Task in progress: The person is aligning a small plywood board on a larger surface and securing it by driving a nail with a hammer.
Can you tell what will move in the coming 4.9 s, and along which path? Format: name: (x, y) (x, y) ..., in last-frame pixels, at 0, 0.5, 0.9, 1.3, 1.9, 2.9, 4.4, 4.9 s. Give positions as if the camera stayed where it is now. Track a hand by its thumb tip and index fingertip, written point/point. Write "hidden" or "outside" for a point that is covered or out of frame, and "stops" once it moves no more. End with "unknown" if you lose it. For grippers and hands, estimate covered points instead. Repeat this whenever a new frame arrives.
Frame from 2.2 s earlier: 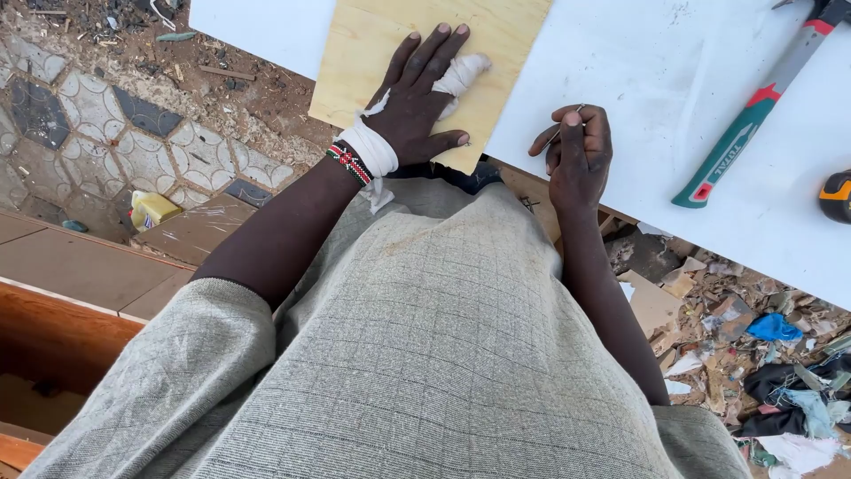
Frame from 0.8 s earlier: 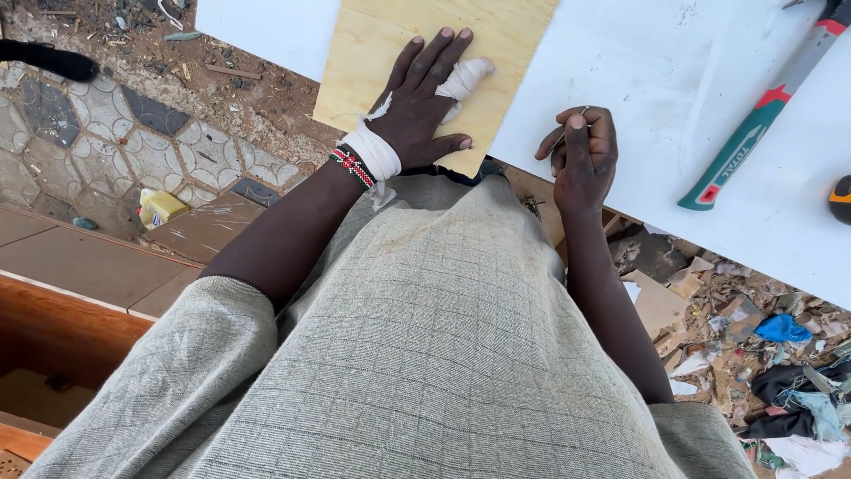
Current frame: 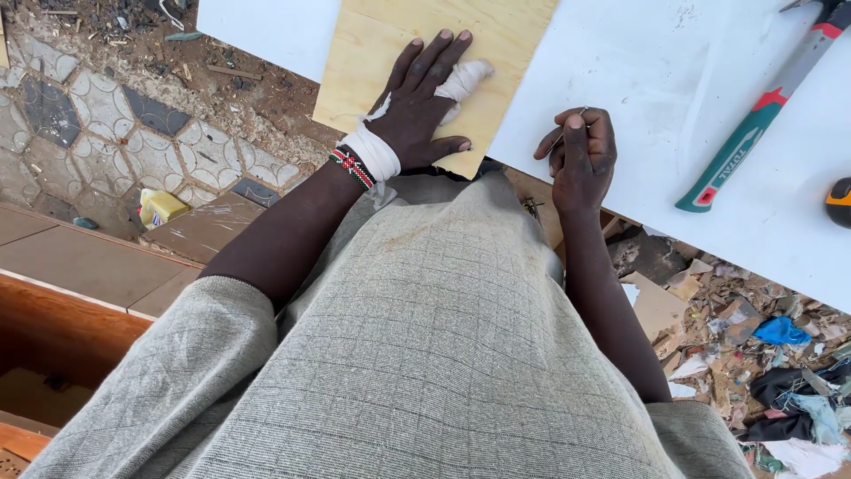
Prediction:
small rectangular plywood board: (441, 33) (441, 33) (441, 33) (441, 33) (441, 33) outside outside outside
thin metal nail: (569, 126) (567, 68) outside outside outside hidden outside outside
left hand: (477, 150)/(468, 96) (477, 146)/(457, 101) (469, 149)/(465, 90) (468, 148)/(472, 71) outside (472, 88)/(459, 32) outside outside
right hand: (577, 116)/(564, 129) (588, 47)/(574, 61) outside outside outside outside outside outside

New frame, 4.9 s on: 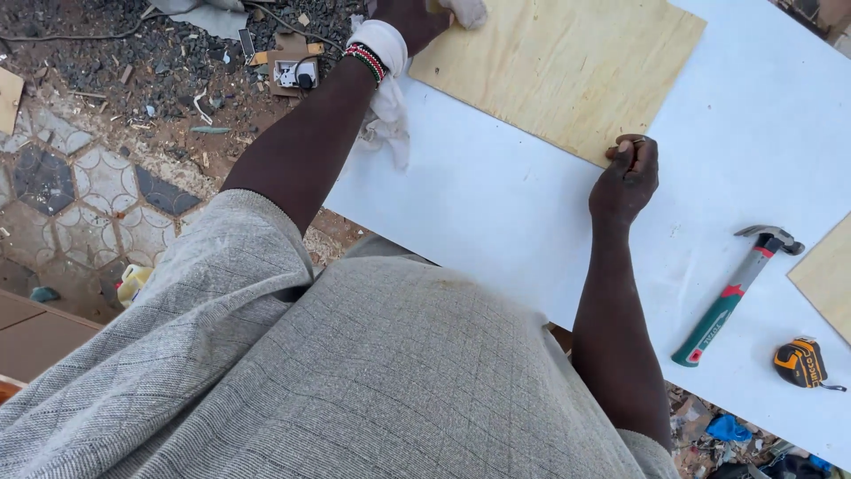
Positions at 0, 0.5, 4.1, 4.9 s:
small rectangular plywood board: (558, 53) (556, 49) (529, 29) (525, 30)
thin metal nail: (622, 145) (613, 142) (578, 121) (576, 123)
left hand: (456, 12)/outside (454, 26)/outside outside outside
right hand: (631, 146)/(620, 145) (623, 139)/(610, 143) (588, 120)/(577, 122) (586, 121)/(575, 125)

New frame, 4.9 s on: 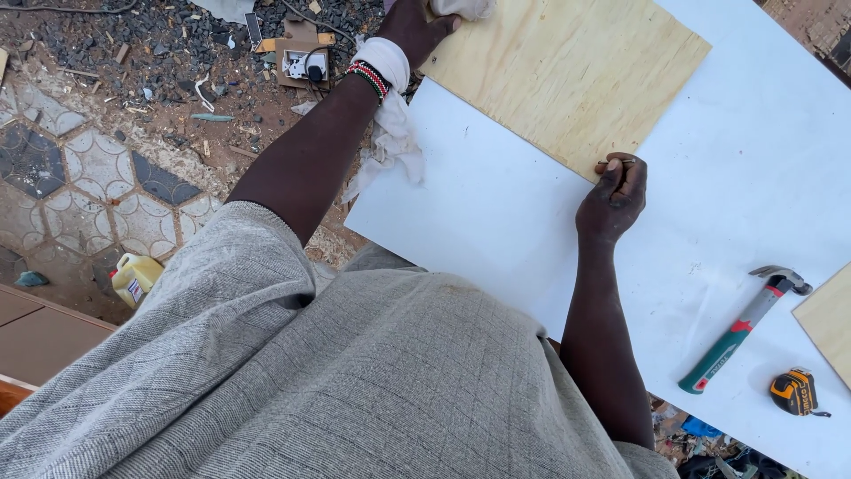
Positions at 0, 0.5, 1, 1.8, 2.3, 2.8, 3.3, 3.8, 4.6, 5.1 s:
small rectangular plywood board: (565, 67) (563, 50) (562, 50) (540, 56) stops
left hand: (460, 19)/outside (458, 16)/outside (452, 50)/(461, 22) (635, 166)/(632, 129) (643, 183)/(666, 147) (648, 148)/(623, 103) (626, 139)/(619, 129) (616, 164)/(620, 146) (620, 171)/(623, 159) (608, 167)/(629, 129)
right hand: (620, 163)/(608, 165) (617, 163)/(605, 163) (618, 162)/(605, 162) (612, 161)/(604, 169) (606, 164)/(608, 145) (608, 159)/(599, 159) (605, 161)/(598, 157) (600, 164)/(589, 170) (601, 176)/(599, 169) (739, 315)/(769, 333)

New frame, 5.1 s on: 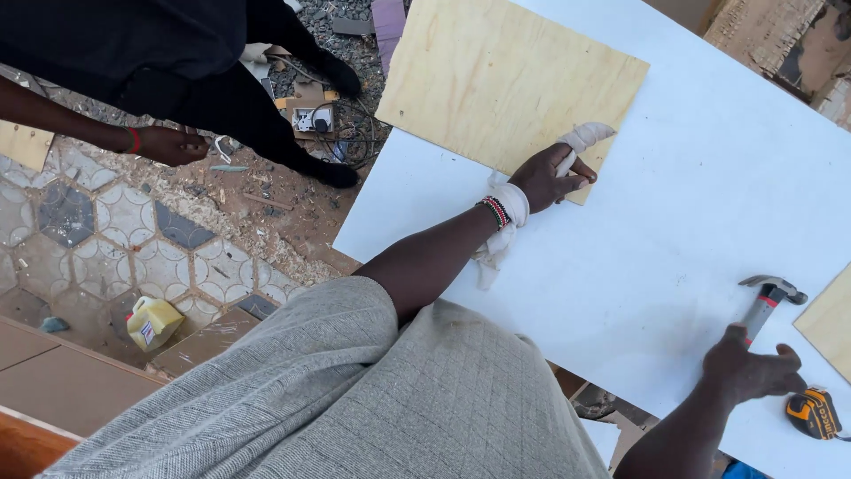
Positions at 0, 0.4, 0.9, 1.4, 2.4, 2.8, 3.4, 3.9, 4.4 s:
claw hammer with green and red handle: (745, 333) (738, 339) (716, 329) (707, 334) (616, 261) (593, 248) (590, 249) stops
left hand: (581, 180)/(598, 145) (584, 182)/(591, 168) (583, 181)/(592, 168) (582, 181)/(589, 171) stops
right hand: (741, 327)/(774, 344) (731, 335)/(743, 355) (709, 327)/(718, 344) (707, 322)/(703, 334) (612, 249)/(591, 243) (596, 229)/(575, 236) (585, 231)/(583, 257) stops

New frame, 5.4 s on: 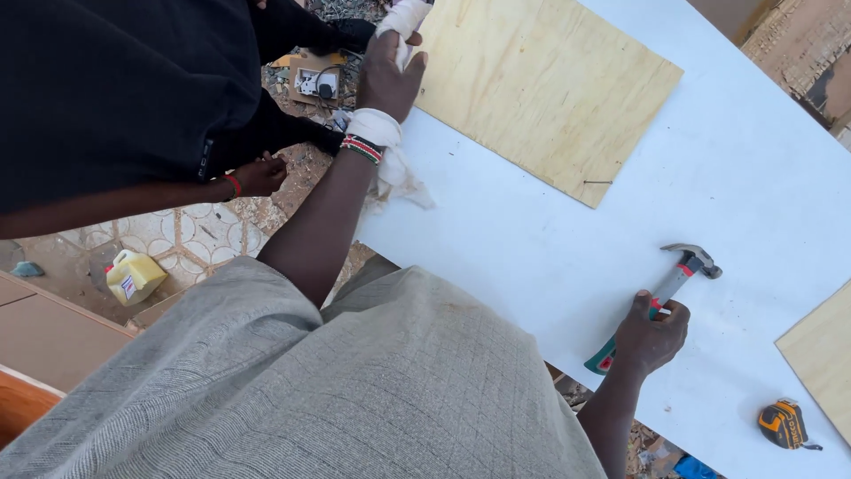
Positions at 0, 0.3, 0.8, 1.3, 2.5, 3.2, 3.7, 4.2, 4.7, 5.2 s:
small rectangular plywood board: (545, 84) (539, 87) (550, 86) (552, 86) (555, 86) (557, 85) (531, 96) (479, 128) stops
claw hammer with green and red handle: (654, 305) (652, 305) (652, 308) (654, 310) (688, 312) stops
left hand: (426, 61)/(424, 45) (421, 76)/(410, 38) (436, 63)/(429, 24) (437, 60)/(430, 28) (442, 49)/(440, 11) (442, 47)/(437, 17) (412, 101)/(389, 80) (399, 195)/(327, 179) (382, 232)/(323, 211) (324, 276)/(314, 242)
right hand: (647, 293)/(659, 309) (647, 295)/(661, 310) (648, 297)/(663, 313) (650, 299)/(661, 316) (648, 329)/(655, 311) (652, 325)/(650, 299) (668, 312)/(659, 287) (666, 308)/(652, 289) (663, 304)/(647, 291) (626, 297)/(619, 291)

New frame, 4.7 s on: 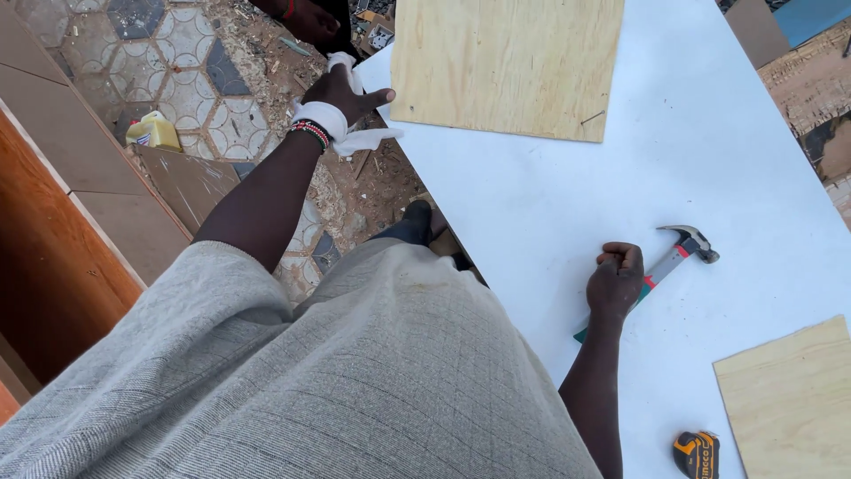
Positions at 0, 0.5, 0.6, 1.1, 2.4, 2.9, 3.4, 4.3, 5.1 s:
small rectangular plywood board: (508, 56) (508, 56) (508, 56) (508, 56) (508, 56) (508, 56) (502, 72) (476, 134) (478, 138)
left hand: (390, 92)/(348, 64) (323, 109)/(329, 79) (330, 101)/(339, 87) (396, 72)/(406, 83) (425, 81)/(421, 100) (399, 66)/(392, 69) (398, 130)/(414, 105) (424, 221)/(422, 185) (444, 204)/(423, 196)
right hand: (614, 267)/(604, 250) (581, 236)/(578, 231) (534, 206)/(529, 208) (386, 165)/(384, 157) (402, 163)/(392, 124) (419, 170)/(428, 147) (471, 231)/(471, 225) (471, 214)/(480, 186) (561, 224)/(574, 216)

